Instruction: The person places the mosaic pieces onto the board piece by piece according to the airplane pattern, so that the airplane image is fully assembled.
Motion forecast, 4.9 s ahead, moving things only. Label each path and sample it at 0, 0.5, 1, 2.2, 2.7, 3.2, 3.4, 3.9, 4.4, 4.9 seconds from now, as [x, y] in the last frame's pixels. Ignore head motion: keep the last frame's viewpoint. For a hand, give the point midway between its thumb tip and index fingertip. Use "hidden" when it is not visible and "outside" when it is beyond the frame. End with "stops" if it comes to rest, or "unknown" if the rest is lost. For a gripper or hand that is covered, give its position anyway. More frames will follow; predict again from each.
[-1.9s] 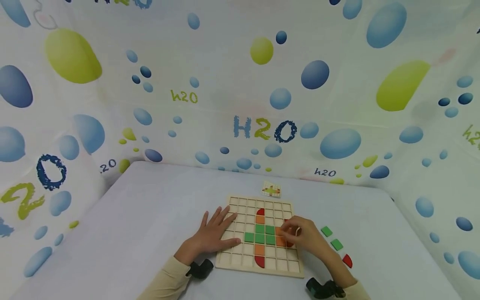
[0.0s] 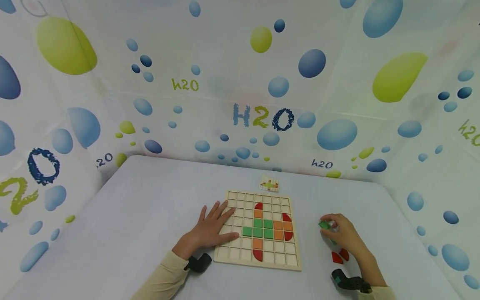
green square tile: [324, 225] [323, 226] [318, 227] [303, 223] [284, 223] [267, 225] [262, 226] [254, 226] [249, 224] [248, 222]
right hand: [315, 227] [314, 227] [311, 228] [296, 225] [277, 223] [262, 225] [257, 227] [248, 227] [243, 226] [243, 226]

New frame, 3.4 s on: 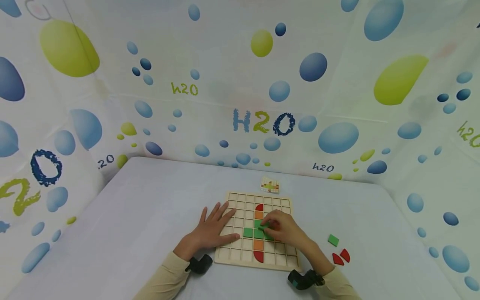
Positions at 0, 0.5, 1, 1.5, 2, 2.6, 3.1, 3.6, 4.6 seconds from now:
green square tile: [263, 227] [255, 227] [250, 225] stops
right hand: [257, 228] [249, 228] [244, 227] [243, 227] [245, 226] [253, 227] [264, 229] [280, 229] [312, 234]

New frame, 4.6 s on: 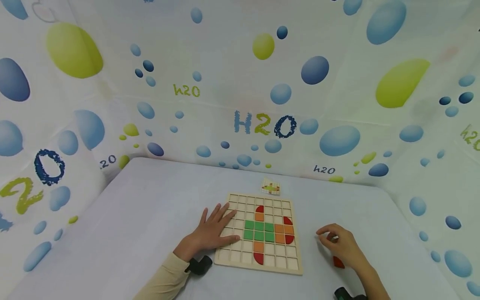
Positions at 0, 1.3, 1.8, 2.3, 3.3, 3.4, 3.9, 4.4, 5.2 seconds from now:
green square tile: [334, 240] [329, 239] [317, 236] [298, 233] [268, 237] [265, 238] [252, 236] [245, 234] [238, 234]
right hand: [312, 237] [319, 241] [306, 238] [288, 233] [257, 238] [254, 239] [242, 237] [234, 237] [230, 237]

